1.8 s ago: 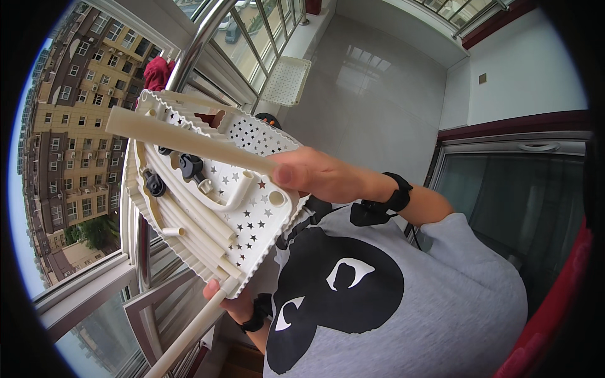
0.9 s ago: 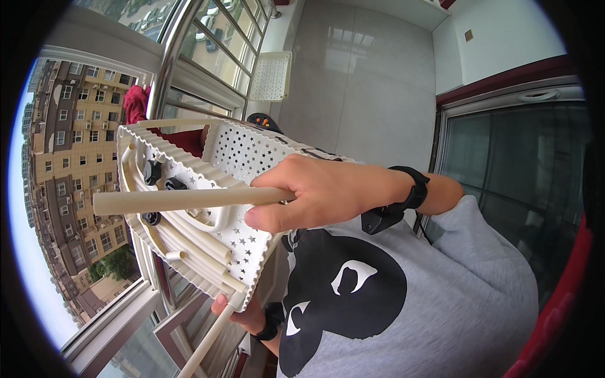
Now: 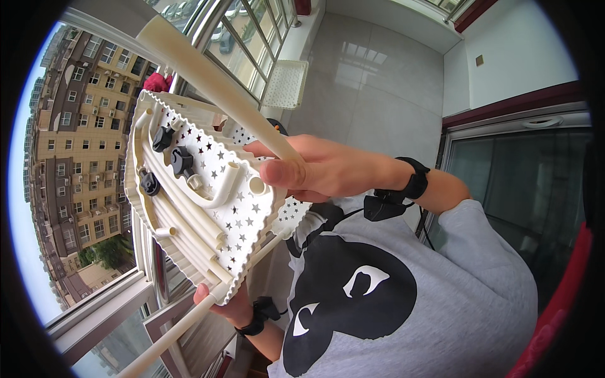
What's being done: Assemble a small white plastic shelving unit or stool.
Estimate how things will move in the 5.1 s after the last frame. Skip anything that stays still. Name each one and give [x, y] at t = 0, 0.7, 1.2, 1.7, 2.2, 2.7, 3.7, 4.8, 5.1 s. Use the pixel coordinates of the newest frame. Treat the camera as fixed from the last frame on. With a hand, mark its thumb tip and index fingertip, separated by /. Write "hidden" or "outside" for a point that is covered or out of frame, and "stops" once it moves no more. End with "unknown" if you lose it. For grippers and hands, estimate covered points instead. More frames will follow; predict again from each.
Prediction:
white plastic shelving unit with star-perforated trays: [208, 189] [197, 190] [192, 193] [191, 192] [197, 192] [205, 186] [206, 169] [203, 177] [204, 171]
white plastic tube: [227, 96] [253, 82] [216, 87] [196, 111] [177, 122] [192, 105] [201, 94] [220, 56] [316, 37]
left hand: [201, 286]/[198, 253] [198, 276]/[206, 254] [190, 276]/[206, 255] [190, 273]/[210, 259] [189, 273]/[205, 247] [198, 274]/[201, 243] [204, 262]/[215, 232] [197, 264]/[212, 231] [195, 257]/[209, 227]
right hand: [264, 164]/[244, 171] [266, 139]/[240, 168] [246, 145]/[235, 172] [228, 151]/[227, 140] [228, 175]/[229, 147] [242, 173]/[229, 141] [249, 137]/[289, 159] [263, 100]/[260, 96] outside/[320, 68]

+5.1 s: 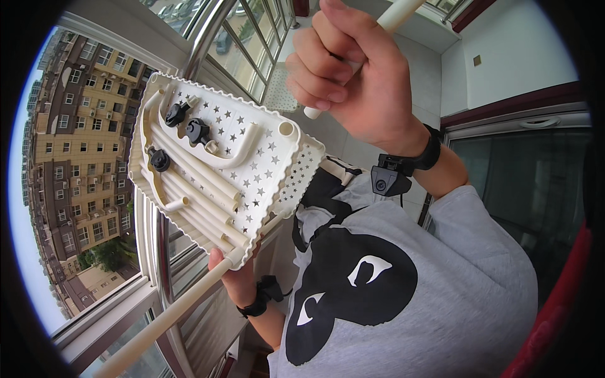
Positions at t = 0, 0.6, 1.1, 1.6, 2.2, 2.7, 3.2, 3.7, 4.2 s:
white plastic shelving unit with star-perforated trays: [217, 165] [220, 165] [220, 166] [220, 161] [218, 165] [227, 181] [231, 178] [226, 174] [222, 181]
white plastic tube: [369, 43] [320, 35] [273, 40] [236, 29] [158, 96] stops
white plastic tube: hidden hidden hidden hidden hidden hidden hidden [181, 165] [174, 137]
left hand: [209, 251]/[222, 221] [213, 249]/[229, 222] [217, 249]/[234, 224] [219, 242]/[235, 216] [198, 213]/[168, 200] [233, 232]/[195, 179] [238, 217]/[226, 187] [223, 213]/[215, 197] [186, 217]/[192, 196]
right hand: [326, 6]/[347, 66] [254, 52]/[299, 104] [233, 120]/[278, 143] [251, 125]/[270, 124] [234, 110]/[218, 96] [216, 119]/[202, 107] [234, 107]/[218, 121] [227, 105]/[207, 100] [221, 110]/[203, 99]

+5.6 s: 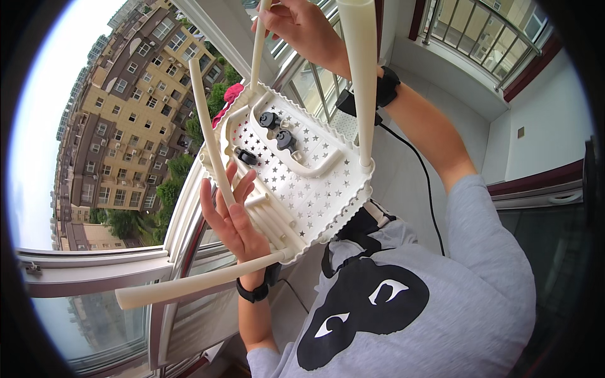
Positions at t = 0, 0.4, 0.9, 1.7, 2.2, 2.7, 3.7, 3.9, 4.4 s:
white plastic tube: [259, 40] [251, 27] [231, 34] [214, 43] [210, 54] [215, 48] [186, 45] [201, 65] [198, 72]
white plastic tube: [208, 132] [174, 158] [174, 159] [192, 142] [190, 137] [131, 174] [149, 167] [150, 168] hidden
left hand: [232, 208]/[202, 180] [228, 206]/[206, 177] [217, 205]/[208, 180] [231, 201]/[223, 175] [225, 195]/[217, 176] [168, 174]/[159, 168] [181, 164]/[171, 161] [183, 167]/[171, 162] [198, 171]/[195, 162]
right hand: [260, 20]/[262, 13] [247, 22]/[248, 17] [226, 32]/[225, 24] [200, 48]/[205, 51] [206, 52]/[206, 64] [210, 47]/[219, 64] [198, 51]/[211, 71] [187, 65]/[193, 84] [184, 66]/[200, 82]

